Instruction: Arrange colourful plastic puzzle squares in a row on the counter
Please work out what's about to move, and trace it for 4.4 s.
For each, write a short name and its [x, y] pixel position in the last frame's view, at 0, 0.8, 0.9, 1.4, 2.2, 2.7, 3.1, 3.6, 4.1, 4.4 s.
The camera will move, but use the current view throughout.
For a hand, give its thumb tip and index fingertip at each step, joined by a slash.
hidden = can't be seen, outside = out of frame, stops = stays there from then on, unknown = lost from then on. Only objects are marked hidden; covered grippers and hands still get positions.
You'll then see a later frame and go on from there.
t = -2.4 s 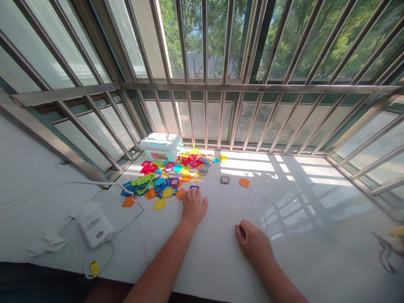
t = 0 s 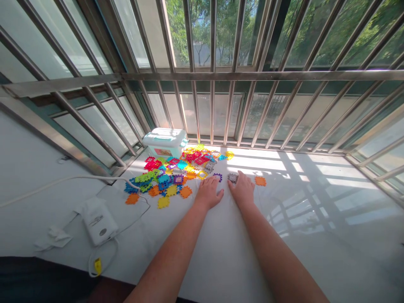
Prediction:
left hand: [222, 190]/[220, 179] [221, 188]/[219, 180] [221, 189]/[219, 180] [221, 190]/[219, 181] [222, 189]/[219, 181] [223, 190]/[221, 180] [218, 185]/[215, 175] [212, 179]/[209, 170] [217, 181]/[219, 177] [218, 183]/[220, 177]
right hand: [231, 180]/[239, 172] [236, 180]/[240, 174] [236, 180]/[240, 175] [237, 181]/[239, 177] [236, 182]/[239, 179] [237, 181]/[240, 179] [240, 179]/[242, 178] [217, 189]/[218, 180] [251, 188]/[257, 183] [243, 188]/[246, 181]

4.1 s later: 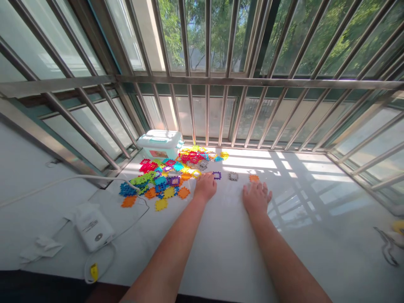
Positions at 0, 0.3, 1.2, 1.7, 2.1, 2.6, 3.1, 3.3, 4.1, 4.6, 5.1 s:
yellow puzzle square: hidden hidden hidden hidden hidden [196, 175] [195, 174] [205, 187] [207, 178] [207, 177] [207, 174]
left hand: [213, 181]/[215, 177] [215, 182]/[216, 176] [216, 183]/[214, 175] [217, 183]/[217, 177] [217, 184]/[218, 177] [218, 184]/[218, 178] [207, 183]/[205, 178] [210, 198]/[212, 190] [215, 189]/[210, 179] [212, 181]/[208, 175] [205, 169]/[202, 165]
right hand: [245, 186]/[251, 181] [238, 186]/[241, 179] [231, 179]/[234, 170] [235, 179]/[238, 171] [248, 184]/[248, 179] [247, 184]/[247, 179] [241, 190]/[240, 183] [238, 191]/[237, 185] [236, 190]/[234, 187] [234, 189]/[234, 192] [234, 189]/[235, 192]

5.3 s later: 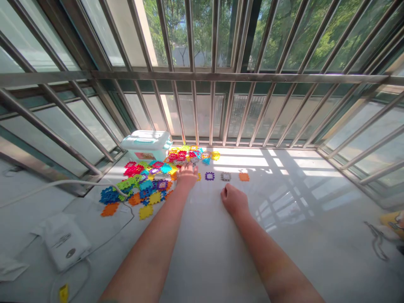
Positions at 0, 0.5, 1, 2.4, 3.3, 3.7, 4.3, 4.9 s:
orange puzzle square: hidden hidden hidden [214, 195] [221, 192] [222, 190] [223, 190] [245, 176]
left hand: [196, 168]/[192, 164] [198, 183]/[200, 182] [197, 181]/[198, 179] [211, 204]/[212, 197] [201, 195]/[198, 189] stops
right hand: [225, 190]/[226, 193] [225, 190]/[226, 193] [225, 190]/[226, 193] [223, 190]/[225, 192] [219, 194]/[220, 183] [222, 193]/[224, 184] [221, 192]/[226, 183] [243, 178]/[252, 170]

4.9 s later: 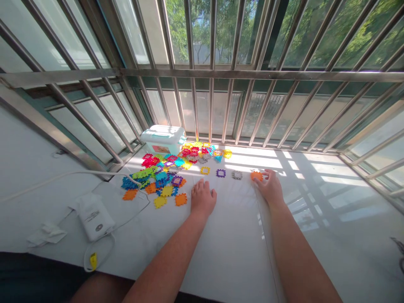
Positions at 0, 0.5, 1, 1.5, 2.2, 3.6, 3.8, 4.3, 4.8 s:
blue puzzle square: hidden hidden hidden hidden hidden [205, 195] [204, 188] [198, 182] [212, 184]
left hand: [212, 190]/[208, 185] [211, 190]/[208, 185] [211, 191]/[209, 185] [211, 191]/[209, 185] [211, 190]/[207, 184] [209, 213]/[212, 204] [211, 209]/[211, 194] [208, 196]/[203, 185] [213, 198]/[212, 186]
right hand: [254, 178]/[264, 171] [254, 178]/[260, 172] [253, 179]/[260, 173] [252, 181]/[258, 174] [250, 181]/[257, 174] [250, 177]/[257, 173] [250, 177]/[257, 174] [250, 177]/[257, 174] [247, 182]/[245, 176]

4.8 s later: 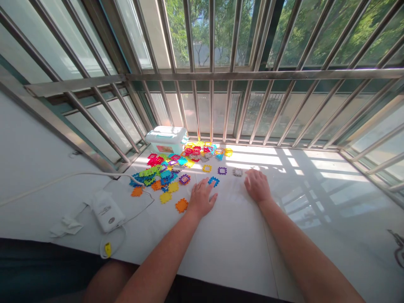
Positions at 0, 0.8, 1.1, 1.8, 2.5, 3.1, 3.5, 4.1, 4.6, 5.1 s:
blue puzzle square: [213, 181] [224, 185] [223, 185] [266, 183] [268, 177] stops
right hand: [248, 179]/[245, 173] [231, 189]/[232, 181] [234, 191]/[225, 188] [269, 187]/[268, 186] [256, 183]/[254, 176] [256, 184]/[254, 178] [258, 182]/[258, 180] [254, 182]/[254, 181] [260, 182]/[261, 182] [259, 182]/[260, 180]

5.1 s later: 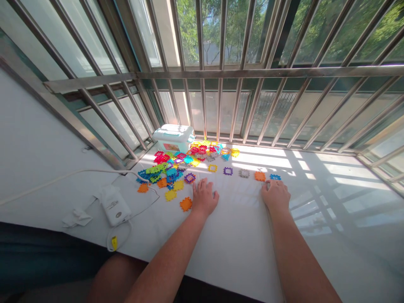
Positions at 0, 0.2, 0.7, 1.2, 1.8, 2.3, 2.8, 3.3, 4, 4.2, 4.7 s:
purple puzzle square: [189, 178] [190, 178] [194, 177] [196, 177] [198, 181] [219, 183] [223, 185] [229, 187] [228, 171] stops
left hand: [214, 192]/[213, 185] [211, 190]/[205, 182] [211, 190]/[206, 183] [210, 190]/[205, 184] [210, 190]/[205, 183] [213, 194]/[220, 190] [215, 192]/[218, 192] [212, 188]/[211, 190] stops
right hand: [266, 184]/[267, 182] [266, 183]/[267, 182] [264, 184]/[265, 183] [263, 183]/[264, 183] [263, 183]/[264, 183] [237, 191]/[233, 185] [226, 197]/[222, 188] [229, 193]/[231, 185] [225, 174]/[233, 169] stops

